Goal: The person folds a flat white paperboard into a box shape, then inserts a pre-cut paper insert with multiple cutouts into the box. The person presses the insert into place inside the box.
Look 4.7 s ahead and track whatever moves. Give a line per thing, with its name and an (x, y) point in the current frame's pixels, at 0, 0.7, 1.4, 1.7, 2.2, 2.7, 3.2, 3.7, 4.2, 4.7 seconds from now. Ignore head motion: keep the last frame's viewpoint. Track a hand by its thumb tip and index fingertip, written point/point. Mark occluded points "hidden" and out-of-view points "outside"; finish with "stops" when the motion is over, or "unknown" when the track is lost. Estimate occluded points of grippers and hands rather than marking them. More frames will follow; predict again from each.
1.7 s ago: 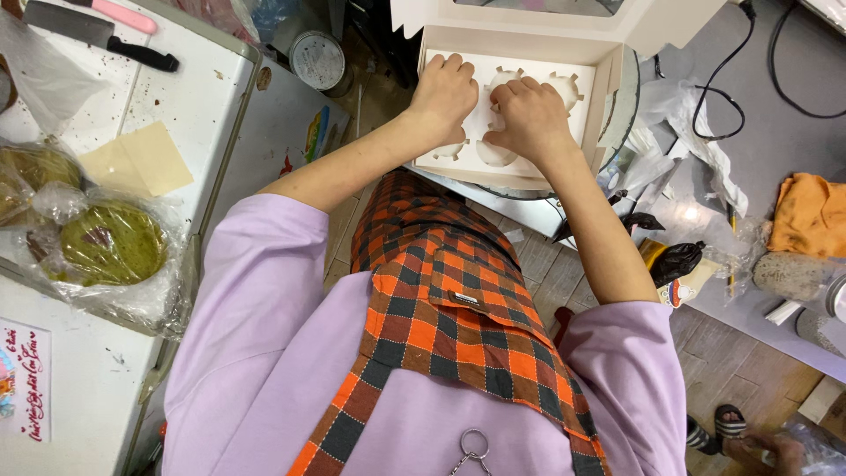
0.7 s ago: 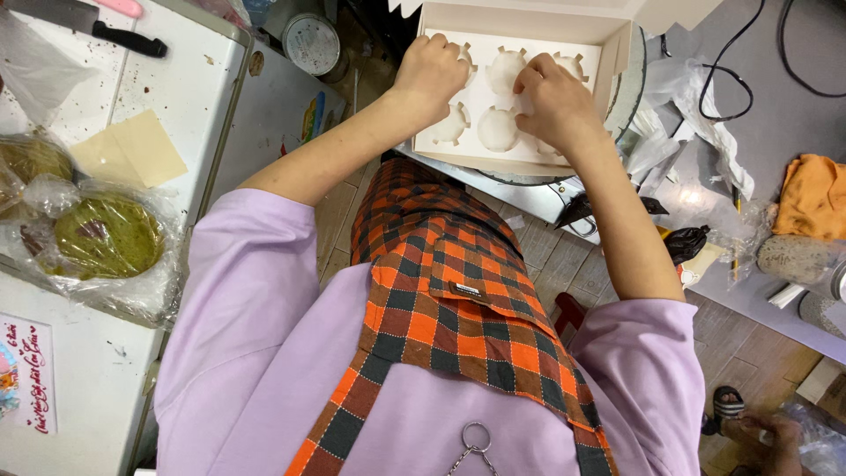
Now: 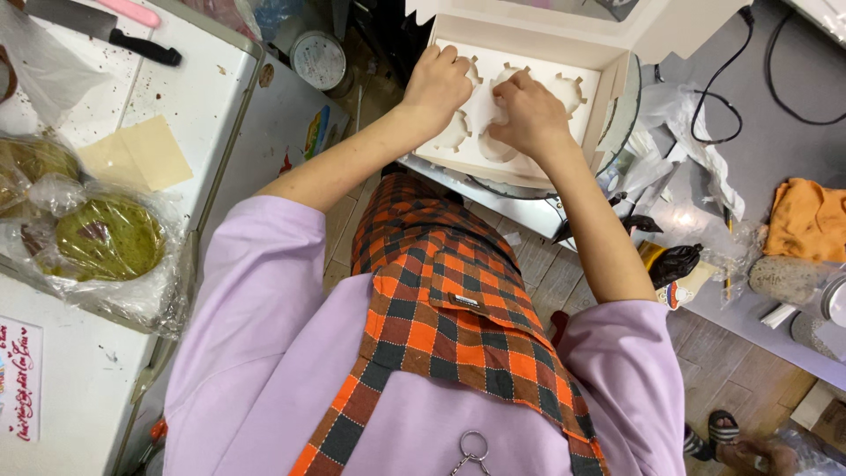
white paperboard box with window lid: (527, 87) (528, 78) (529, 72) (525, 74) (529, 74) (531, 69) (524, 75) stops
left hand: (450, 95)/(456, 86) (456, 97)/(474, 73) (463, 94)/(470, 84) (468, 62)/(473, 58) (471, 55)/(474, 53) (471, 40)/(470, 40) (440, 83)/(434, 79) (435, 95)/(439, 87) (444, 76)/(454, 73) (440, 122)/(452, 94)
right hand: (498, 128)/(500, 93) (494, 115)/(500, 65) (531, 74)/(546, 53) (534, 74)/(542, 57) (524, 60)/(541, 54) (519, 53)/(541, 48) (469, 103)/(481, 84) (467, 124)/(470, 101) (468, 126)/(467, 102) (465, 123)/(472, 96)

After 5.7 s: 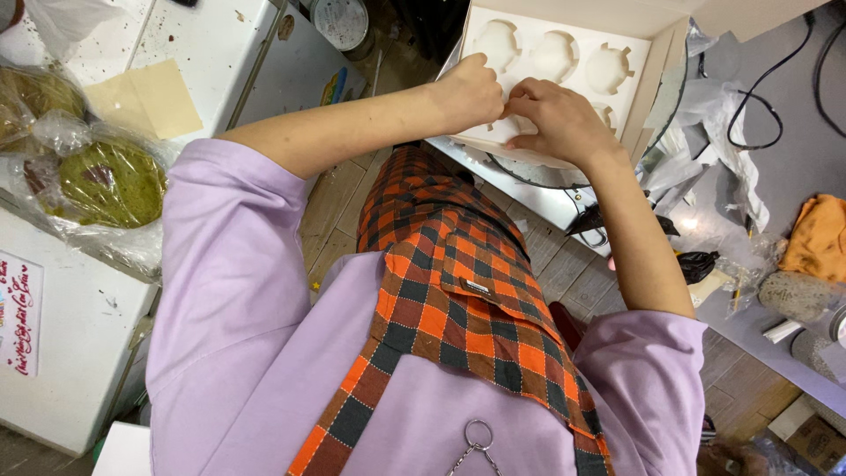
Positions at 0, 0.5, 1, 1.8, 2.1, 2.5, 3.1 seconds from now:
left hand: (475, 109)/(474, 108) (463, 121)/(469, 107) (471, 133)/(473, 128) (527, 40)/(518, 35) (540, 37)/(518, 29) (540, 64)/(536, 48) (560, 114)/(582, 86)
right hand: (508, 147)/(505, 117) (510, 145)/(503, 118) (511, 146)/(507, 118) (574, 94)/(597, 97) (562, 83)/(588, 96) (634, 75)/(643, 76) (626, 132)/(633, 127)

